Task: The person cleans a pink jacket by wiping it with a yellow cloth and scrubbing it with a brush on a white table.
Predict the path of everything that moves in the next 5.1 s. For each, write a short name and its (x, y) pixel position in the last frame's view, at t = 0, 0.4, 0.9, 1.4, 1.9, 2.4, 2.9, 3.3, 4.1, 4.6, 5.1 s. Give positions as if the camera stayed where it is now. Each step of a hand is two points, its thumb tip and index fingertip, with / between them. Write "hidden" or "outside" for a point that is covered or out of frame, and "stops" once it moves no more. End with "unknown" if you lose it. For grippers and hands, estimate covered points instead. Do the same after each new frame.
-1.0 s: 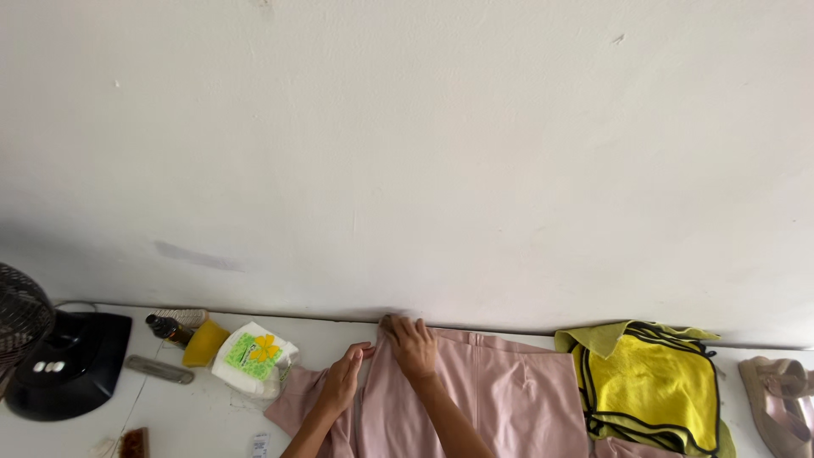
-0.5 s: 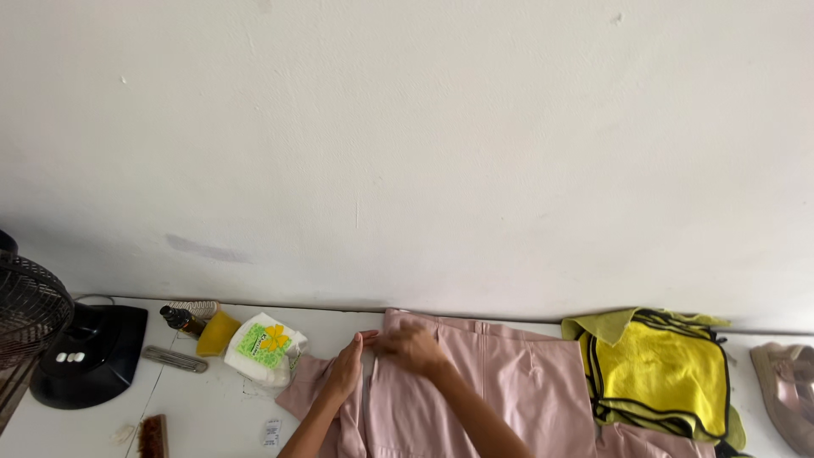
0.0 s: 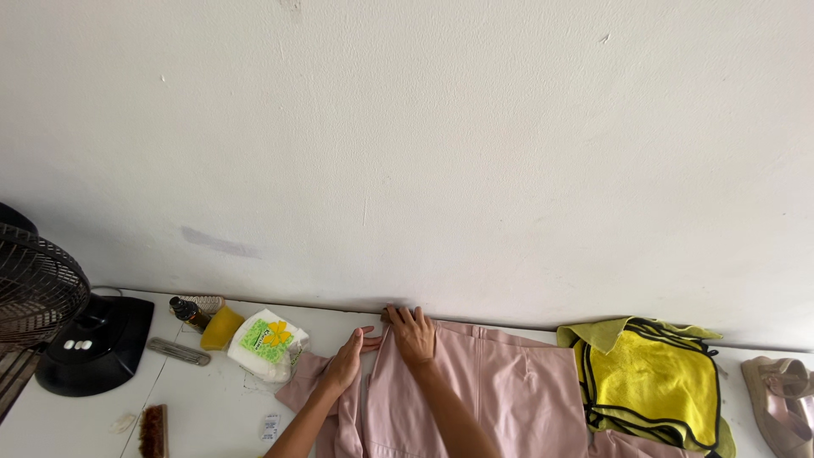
black scrubbing brush: (389, 314) (372, 419) outside outside outside stops
yellow cloth with grey back and black trim: hidden outside outside outside outside outside (467, 447) (432, 419) (458, 430) (464, 389) (457, 358)
left hand: (360, 327)/(380, 329) (365, 326)/(388, 330) outside/(326, 449) outside outside outside/(382, 449) (386, 424)/(378, 392) (391, 423)/(382, 392) (392, 421)/(384, 394) (408, 381)/(398, 351) (406, 381)/(397, 350)
right hand: (394, 317)/(386, 300) (367, 430)/(373, 419) (324, 457)/(334, 439) outside outside outside (391, 448)/(404, 419) (371, 439)/(368, 406) (412, 457)/(416, 439) (416, 393)/(441, 365) (418, 369)/(438, 334)

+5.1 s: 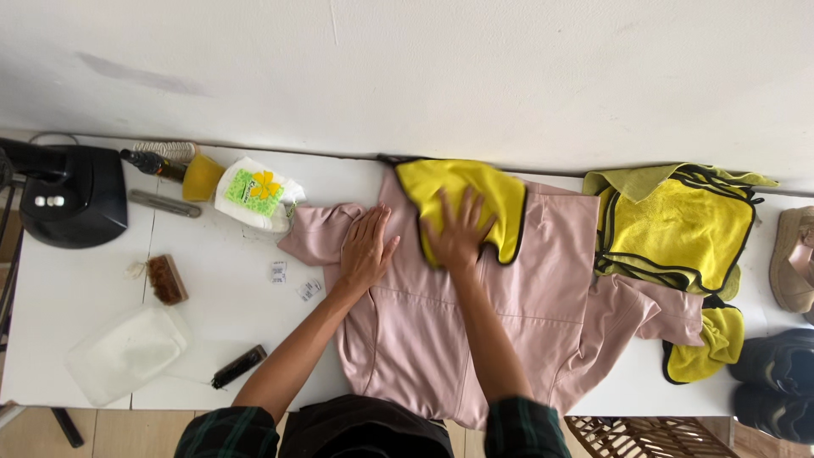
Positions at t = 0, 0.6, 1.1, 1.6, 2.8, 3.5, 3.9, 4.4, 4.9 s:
yellow cloth with grey back and black trim: (462, 209) (468, 199) (441, 193) (404, 188) (435, 202) (441, 302) (430, 284) (345, 379) (290, 412)
left hand: (403, 238)/(393, 206) (402, 238)/(391, 206) (395, 236)/(386, 205) (370, 227)/(362, 200) (405, 217)/(389, 183) (425, 230)/(419, 197) (403, 286)/(398, 290) (357, 398)/(369, 353) (292, 409)/(286, 405)
right hand: (417, 223)/(440, 187) (411, 204)/(432, 175) (383, 210)/(392, 175) (363, 220)/(362, 182) (380, 207)/(380, 182) (384, 319)/(381, 288) (417, 310)/(405, 295) (336, 381)/(347, 371) (306, 378)/(303, 369)

